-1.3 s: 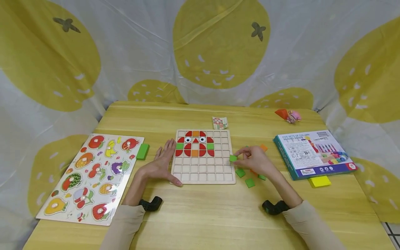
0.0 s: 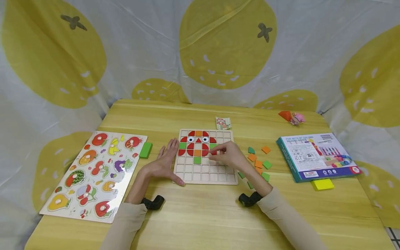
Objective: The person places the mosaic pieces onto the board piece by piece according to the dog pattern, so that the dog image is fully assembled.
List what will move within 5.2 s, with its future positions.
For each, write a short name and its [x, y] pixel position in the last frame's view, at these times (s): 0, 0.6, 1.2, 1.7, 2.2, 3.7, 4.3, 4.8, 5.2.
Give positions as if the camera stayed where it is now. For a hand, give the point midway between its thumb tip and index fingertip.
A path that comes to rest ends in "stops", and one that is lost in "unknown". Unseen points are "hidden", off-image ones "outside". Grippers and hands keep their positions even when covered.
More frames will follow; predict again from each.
green square tile: [251, 184] [253, 183] [250, 170] [204, 170] [198, 168] stops
green square tile: [241, 174] [241, 174] [241, 174] [241, 174] [241, 174] [243, 170] [198, 177] stops
right hand: [206, 157] [247, 183] [244, 172] [199, 172] [194, 170] [239, 172] [195, 179] [192, 178] [201, 173]

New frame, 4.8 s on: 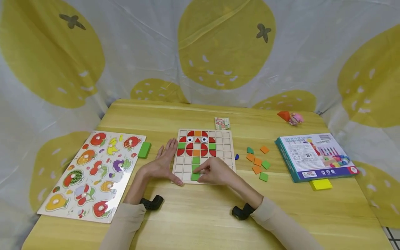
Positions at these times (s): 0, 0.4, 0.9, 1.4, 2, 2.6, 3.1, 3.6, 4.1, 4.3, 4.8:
orange square tile: [251, 158] [251, 158] [251, 158] [249, 157] [245, 158] [220, 162] [206, 160] stops
orange square tile: [258, 162] [258, 162] [258, 162] [258, 162] [258, 162] [258, 162] [258, 162] [257, 161] [256, 161] [253, 161] [247, 160]
right hand: [191, 178] [199, 173] [246, 158] [247, 158] [242, 160] [218, 163] [203, 162] [223, 156] [254, 163] [251, 162] [244, 161]

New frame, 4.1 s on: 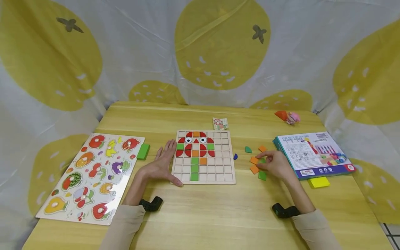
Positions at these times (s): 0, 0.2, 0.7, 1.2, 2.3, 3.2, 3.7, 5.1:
orange square tile: [254, 160] [251, 160] [246, 160] [243, 157] [211, 161] stops
orange square tile: [254, 169] [254, 169] [254, 169] [254, 169] hidden [250, 168] [227, 168] [203, 168]
right hand: [253, 162] [250, 162] [242, 161] [240, 159] [209, 161] [247, 171] [224, 170] [200, 170]

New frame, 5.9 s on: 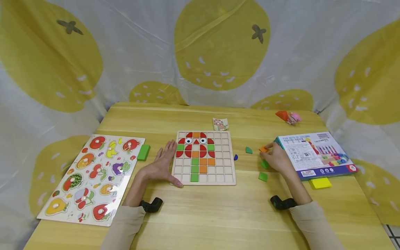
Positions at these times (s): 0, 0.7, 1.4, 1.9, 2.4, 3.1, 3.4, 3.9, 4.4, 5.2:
orange square tile: [263, 149] [259, 152] [212, 169] stops
teal quarter-circle tile: [249, 150] [249, 150] [249, 150] [249, 150] [248, 150] [246, 149] [236, 152] [220, 161] stops
right hand: [260, 150] [254, 154] [209, 170] [207, 171] [231, 152] [241, 151] [231, 154] [216, 163] [217, 161] [232, 159]

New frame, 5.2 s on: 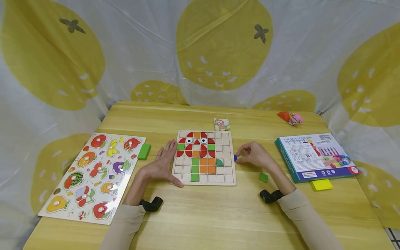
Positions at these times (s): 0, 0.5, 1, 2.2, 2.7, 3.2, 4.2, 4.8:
dark blue semicircle tile: [236, 158] [236, 155] [240, 154] [227, 163] stops
green square tile: [264, 177] [264, 177] [264, 177] [264, 177] [264, 177] [260, 177] [221, 170] [220, 169]
right hand: [233, 160] [232, 157] [236, 156] [226, 162] [258, 176] [258, 178] [218, 171] [243, 159]

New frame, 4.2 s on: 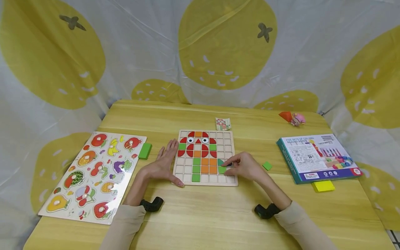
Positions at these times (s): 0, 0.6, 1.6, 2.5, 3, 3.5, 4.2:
green square tile: [267, 166] hidden [262, 166] [222, 178] [221, 179] [223, 178] hidden
right hand: [220, 171] [245, 159] [257, 167] [220, 180] stops

